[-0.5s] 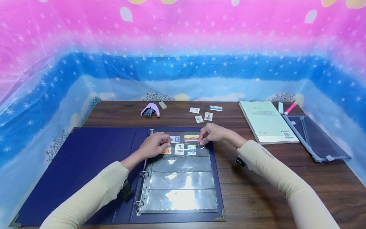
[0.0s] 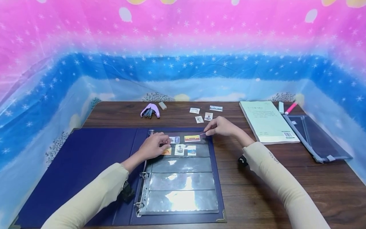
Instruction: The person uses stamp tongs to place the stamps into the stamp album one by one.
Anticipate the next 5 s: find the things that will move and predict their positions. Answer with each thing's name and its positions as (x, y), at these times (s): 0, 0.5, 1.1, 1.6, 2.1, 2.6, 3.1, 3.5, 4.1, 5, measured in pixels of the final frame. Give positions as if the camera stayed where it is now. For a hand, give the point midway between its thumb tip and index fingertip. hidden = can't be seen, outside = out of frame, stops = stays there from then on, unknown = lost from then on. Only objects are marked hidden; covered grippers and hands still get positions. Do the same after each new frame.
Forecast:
metal stamp tongs: (204, 134) (210, 121) (216, 117) (216, 116) (216, 115) (215, 114) (214, 111) (210, 126) (209, 137) (210, 140)
orange portrait stamp: (209, 116) (209, 116) (209, 116) (209, 116) (209, 116) (207, 117) (205, 113) (200, 129) (199, 141) (201, 146)
right hand: (201, 132) (205, 120) (212, 117) (212, 116) (211, 115) (211, 115) (211, 112) (207, 125) (207, 137) (207, 139)

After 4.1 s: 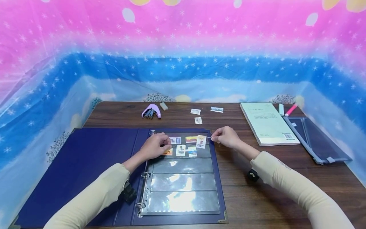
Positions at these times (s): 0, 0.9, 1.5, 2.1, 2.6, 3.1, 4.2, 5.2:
metal stamp tongs: (210, 138) (211, 141) (212, 145) (212, 144) (211, 143) (211, 143) (210, 142) (210, 124)
orange portrait stamp: (201, 142) (203, 147) (203, 150) stops
right hand: (208, 137) (208, 140) (209, 143) (209, 142) (208, 141) (208, 141) (207, 140) (207, 124)

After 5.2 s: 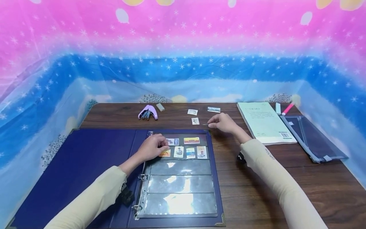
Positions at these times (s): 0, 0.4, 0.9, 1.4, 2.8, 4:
metal stamp tongs: (206, 124) (203, 119) (201, 119) (202, 119) (196, 116) (177, 146)
small upright white stamp: (195, 121) (195, 121) (195, 121) (194, 122) (189, 118) (169, 148)
left hand: (166, 146) (166, 146) (166, 146) (166, 146) (166, 146) (163, 163)
right hand: (204, 124) (200, 118) (197, 119) (198, 119) (193, 118) (175, 145)

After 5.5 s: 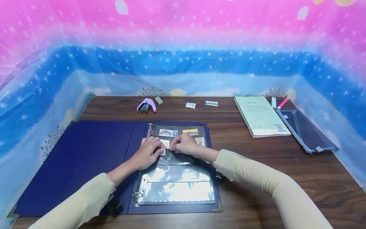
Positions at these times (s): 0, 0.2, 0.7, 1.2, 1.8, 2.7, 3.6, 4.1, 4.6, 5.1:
metal stamp tongs: (170, 148) (168, 150) (167, 151) (166, 152) (165, 153) (162, 153) (167, 145) (196, 109) (198, 106) (198, 106)
small upright white stamp: (164, 148) (163, 152) (161, 156) (160, 157) (158, 159) (155, 159) stops
left hand: (161, 149) (161, 149) (162, 149) (162, 150) (162, 150) (153, 150) stops
right hand: (167, 147) (167, 148) (167, 150) (166, 150) (165, 151) (162, 151) (166, 139) (194, 110) (195, 106) (195, 106)

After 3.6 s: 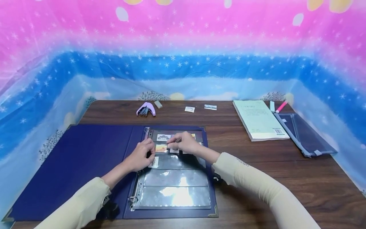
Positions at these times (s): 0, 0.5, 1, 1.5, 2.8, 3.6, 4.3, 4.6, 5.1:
metal stamp tongs: (166, 148) (195, 112) (197, 109) (197, 110) (180, 132) (176, 151) (176, 153) (176, 156) (178, 157)
white stamp with gray picture: (189, 109) (189, 109) (189, 109) (190, 109) (171, 134) (167, 156) (167, 157) (168, 162) (169, 161)
right hand: (165, 142) (193, 113) (194, 110) (194, 110) (179, 131) (175, 150) (175, 151) (175, 154) (177, 154)

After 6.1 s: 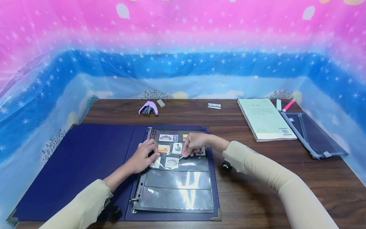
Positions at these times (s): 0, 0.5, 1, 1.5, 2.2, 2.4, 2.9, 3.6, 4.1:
metal stamp tongs: (181, 158) (182, 154) (205, 117) (223, 110) (223, 109) (223, 109) (223, 109) (207, 111) (200, 144)
long gray-blue stamp: (214, 106) (214, 106) (214, 106) (214, 106) (214, 106) (214, 106) (213, 106) (196, 110) (184, 148)
left hand: (156, 153) (156, 154) (156, 155) (156, 155) (157, 155) (157, 155) (160, 155) (165, 156) (168, 155)
right hand: (180, 154) (181, 150) (202, 118) (219, 110) (220, 109) (219, 109) (220, 110) (205, 112) (197, 142)

